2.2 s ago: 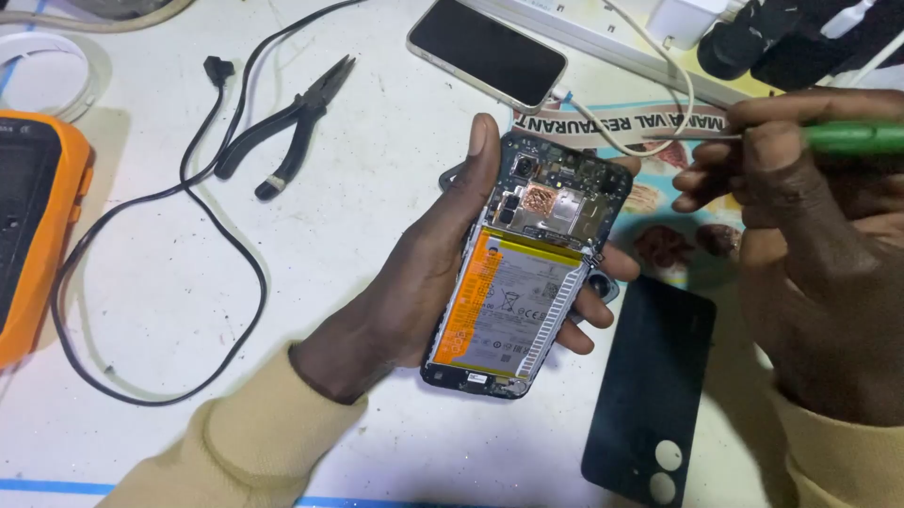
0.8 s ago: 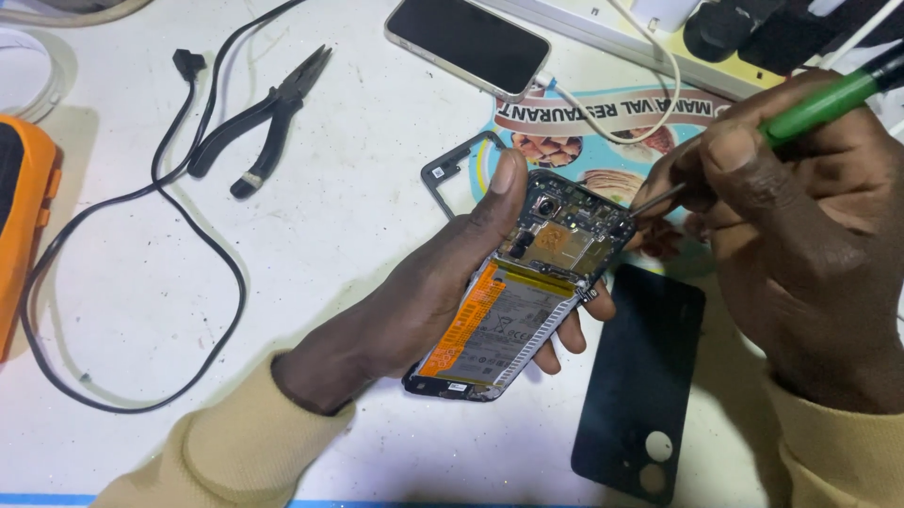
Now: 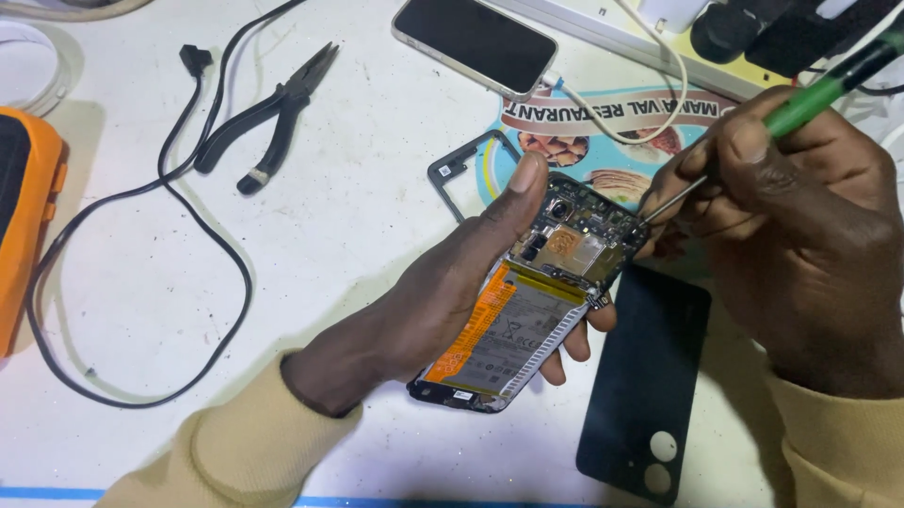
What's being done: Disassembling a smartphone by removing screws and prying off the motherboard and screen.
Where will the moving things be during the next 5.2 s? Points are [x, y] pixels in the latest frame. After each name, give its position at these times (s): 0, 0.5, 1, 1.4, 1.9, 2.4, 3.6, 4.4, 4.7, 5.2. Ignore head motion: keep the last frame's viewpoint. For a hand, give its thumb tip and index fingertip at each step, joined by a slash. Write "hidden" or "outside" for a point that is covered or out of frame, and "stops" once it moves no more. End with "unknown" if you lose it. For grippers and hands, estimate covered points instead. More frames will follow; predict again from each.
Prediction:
opened smartphone body with battery: [531, 295] [535, 294] [532, 294] [530, 289] [527, 316] [527, 342] [527, 317] [434, 208] [426, 203] [427, 214]
green and black screwdriver: [791, 116] [805, 117] [788, 156] [855, 169] [769, 224] [756, 207] [738, 233] [643, 197] [662, 178] [602, 194]
phone motherboard: [579, 237] [580, 235] [577, 231] [572, 222] [560, 234] hidden [556, 240] [440, 128] [428, 117] [429, 126]
small camera module: [559, 209] [559, 206] [551, 200] [549, 194] hidden hidden [562, 223] [551, 249] [564, 222] hidden
left hand: [530, 160]/[615, 289] [528, 158]/[623, 284] [513, 160]/[629, 273] [510, 159]/[622, 244] [525, 179]/[628, 262] [534, 198]/[615, 230] [523, 173]/[627, 240] [357, 93]/[509, 120] [343, 83]/[496, 105] [340, 79]/[498, 127]
right hand: [733, 131]/[707, 155] [751, 117]/[708, 151] [727, 149]/[714, 150] [831, 161]/[771, 161] [568, 235]/[706, 239] [570, 243]/[697, 236] [554, 232]/[671, 252] [558, 260]/[590, 233] [574, 227]/[584, 212] [574, 240]/[608, 234]

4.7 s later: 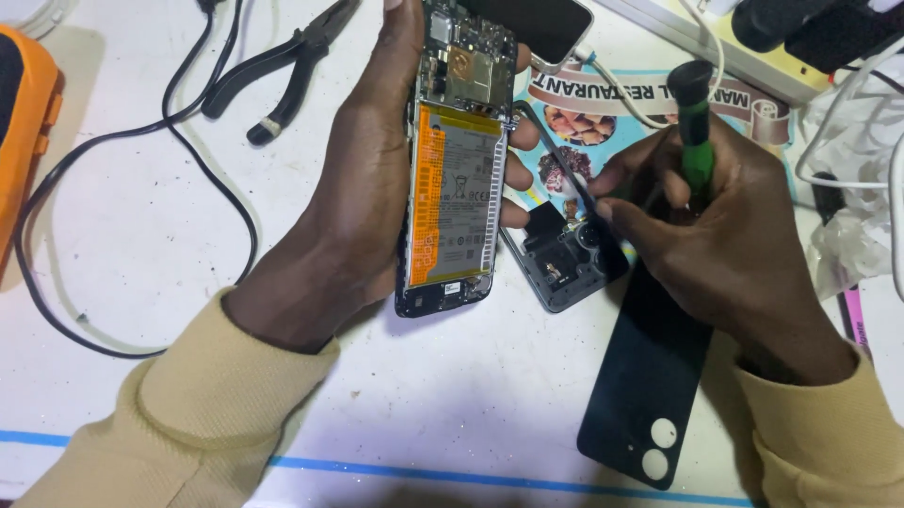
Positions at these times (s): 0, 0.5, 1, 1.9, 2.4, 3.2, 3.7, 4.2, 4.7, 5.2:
opened smartphone body with battery: [458, 158] [459, 169] [460, 164] [534, 241] [546, 279] [554, 276] [555, 281] [552, 271] [554, 275] [551, 284]
green and black screwdriver: [696, 158] [633, 170] [628, 232] [823, 187] [786, 156] [873, 123] [886, 125] outside [856, 119] [816, 120]
phone motherboard: [470, 63] [472, 71] [471, 67] [580, 165] [599, 213] [602, 203] [607, 214] [594, 196] [609, 216] [616, 231]
left hand: [389, 9]/[540, 60] [390, 1]/[540, 84] outside/[544, 75] [515, 80]/[655, 191] [546, 125]/[660, 245] [542, 112]/[672, 216] [562, 124]/[654, 251] [538, 112]/[667, 208] [583, 122]/[663, 223] [609, 133]/[640, 250]
right hand: [597, 204]/[611, 188] [595, 218]/[636, 212] [566, 272]/[573, 261] [898, 86]/[799, 162] [733, 151]/[713, 136] [815, 104]/[784, 109] [815, 109]/[833, 98] [843, 100]/[855, 98] [774, 105]/[793, 112] [759, 118]/[765, 144]

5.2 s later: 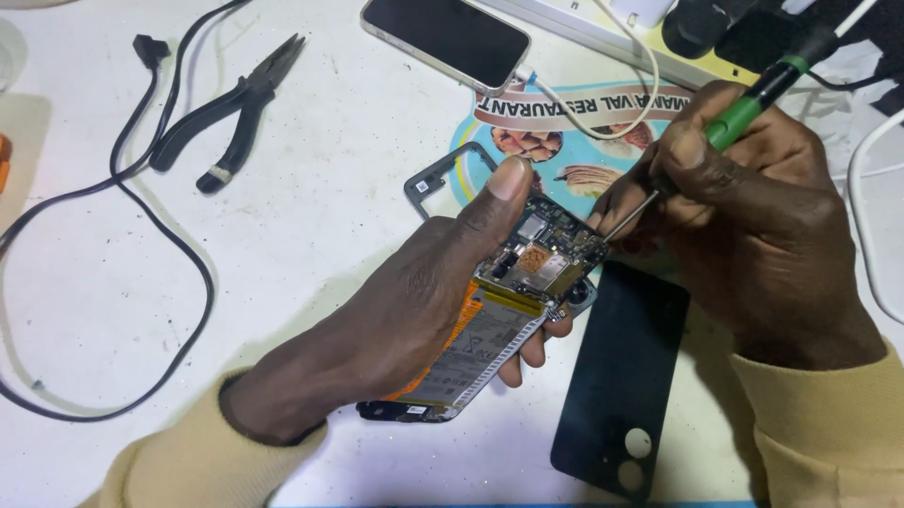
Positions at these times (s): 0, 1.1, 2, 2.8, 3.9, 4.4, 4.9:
opened smartphone body with battery: [492, 313] [490, 303] [478, 262] [473, 262] [475, 270] [473, 284] [481, 278]
green and black screwdriver: [723, 133] [762, 111] [711, 162] [694, 170] [692, 206] [675, 247] [676, 227]
phone motherboard: [548, 255] [535, 232] [488, 180] [485, 180] [494, 199] [488, 204] [499, 206]
left hand: [521, 166]/[580, 269] [482, 147]/[601, 233] [390, 110]/[573, 165] [389, 113]/[566, 170] [413, 147]/[580, 187] [431, 162]/[595, 188] [416, 150]/[571, 234]
right hand: [671, 134]/[683, 158] [716, 95]/[697, 114] [650, 148]/[660, 157] [632, 156]/[648, 166] [534, 226]/[642, 222] [516, 228]/[633, 280] [530, 231]/[632, 236]

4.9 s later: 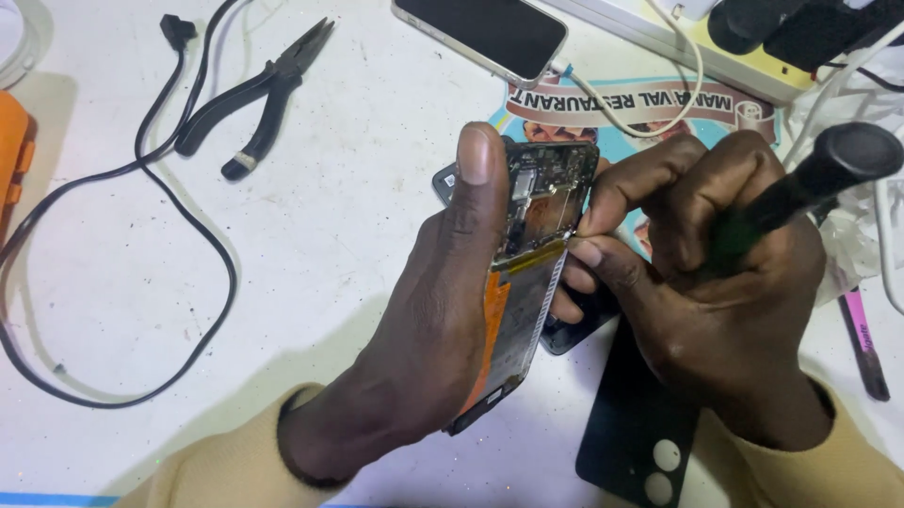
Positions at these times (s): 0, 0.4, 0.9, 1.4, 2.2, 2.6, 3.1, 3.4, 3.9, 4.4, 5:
opened smartphone body with battery: [523, 279] [511, 273] [488, 267] [485, 264] [468, 244] [461, 246] [449, 265] [451, 272] [480, 307] [488, 314] [517, 354]
green and black screwdriver: [737, 233] [812, 185] [741, 216] [752, 267] [706, 234] [709, 220] [684, 196] [673, 198] [660, 214] [700, 182] [734, 145]
phone motherboard: [545, 203] [528, 193] [487, 178] [479, 177] [459, 156] [445, 152] [442, 173] [444, 183] [486, 226] [508, 229] [547, 235]
left hand: [467, 140]/[615, 235] [472, 124]/[613, 172] [558, 208]/[573, 200] [544, 228]/[579, 160] [481, 218]/[553, 140] [473, 217]/[549, 111] [327, 45]/[532, 160] [402, 78]/[518, 165] [381, 96]/[565, 187] [419, 100]/[602, 158] [474, 138]/[614, 263]
right hand: [572, 231]/[686, 241] [757, 174]/[740, 204] [793, 190]/[703, 214] [699, 234]/[675, 212] [659, 222]/[636, 180] [673, 205]/[628, 170] [657, 176]/[605, 166] [648, 178]/[591, 169] [539, 236]/[579, 169] [550, 234]/[638, 152] [594, 206]/[661, 117]

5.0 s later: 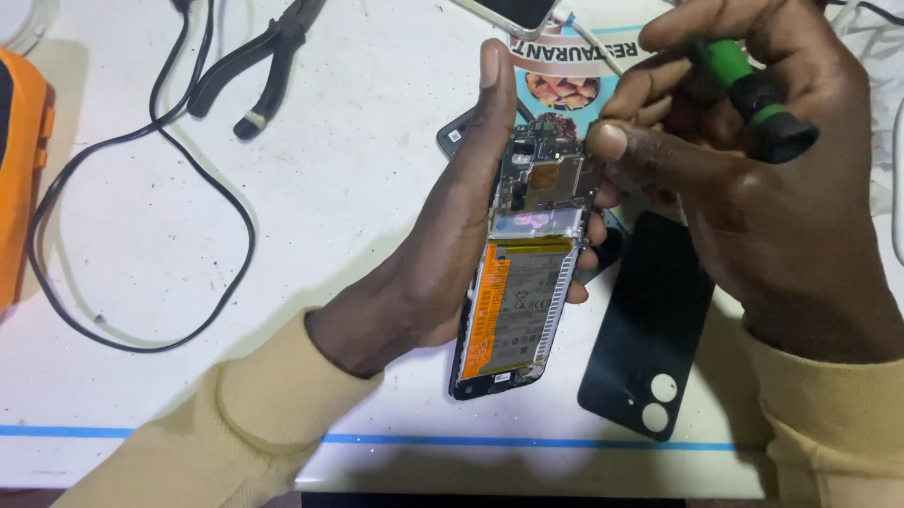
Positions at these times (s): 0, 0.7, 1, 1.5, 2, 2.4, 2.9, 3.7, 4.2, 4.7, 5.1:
opened smartphone body with battery: [524, 271] [458, 203] [447, 186] [437, 175] [413, 146] [521, 80] [511, 36] [479, 51] [450, 52] [494, 34] [525, 242]
green and black screwdriver: [730, 65] [743, 49] [748, 53] [662, 111] [573, 184] [700, 96] [663, 123] [742, 103] [660, 144] [704, 102] [730, 82]
phone motherboard: [551, 169] [598, 110] [598, 115] [552, 193] [559, 186] stops
left hand: [480, 61]/[614, 187] outside/[543, 110] outside/[537, 86] outside/[527, 63] outside outside [495, 55]/[531, 14] [500, 62]/[496, 30] [456, 39]/[461, 4] [476, 51]/[487, 39] [520, 63]/[641, 159]
right hand: [596, 138]/[660, 42] [655, 99]/[697, 23] [661, 96]/[699, 33] [577, 168]/[600, 113] [494, 227]/[531, 195] [622, 114]/[668, 92] [567, 156]/[625, 128] [638, 91]/[695, 85] [558, 175]/[606, 146] [610, 133]/[655, 86] [622, 124]/[666, 82]

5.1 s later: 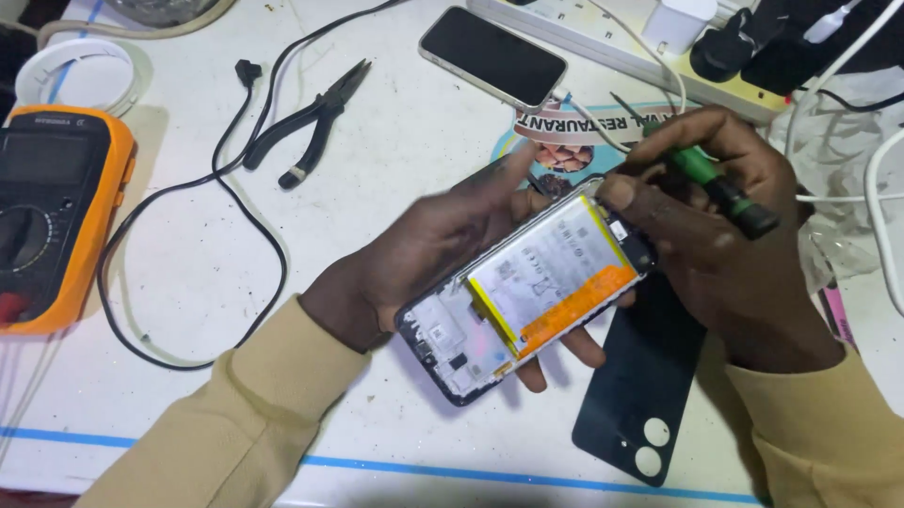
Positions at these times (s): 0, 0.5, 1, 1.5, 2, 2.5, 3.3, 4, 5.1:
opened smartphone body with battery: [527, 291] [475, 207] [482, 210] [483, 214] [482, 215] [484, 216] [486, 234] [487, 237] [492, 240]
green and black screwdriver: [696, 167] [701, 182] [661, 171] [658, 170] [658, 171] [658, 174] [648, 181] [649, 180] [641, 184]
left hand: [523, 150]/[623, 225] [460, 104]/[554, 125] [462, 100]/[561, 105] [465, 104]/[562, 111] [462, 106]/[559, 108] [468, 109]/[561, 106] [484, 136]/[543, 137] [488, 139]/[544, 146] [492, 141]/[547, 146]
right hand: [610, 195]/[645, 164] [737, 142]/[731, 138] [651, 165]/[681, 151] [651, 159]/[682, 149] [651, 158]/[677, 147] [648, 161]/[680, 151] [605, 206]/[645, 155] [630, 190]/[643, 166] [655, 168]/[655, 166]

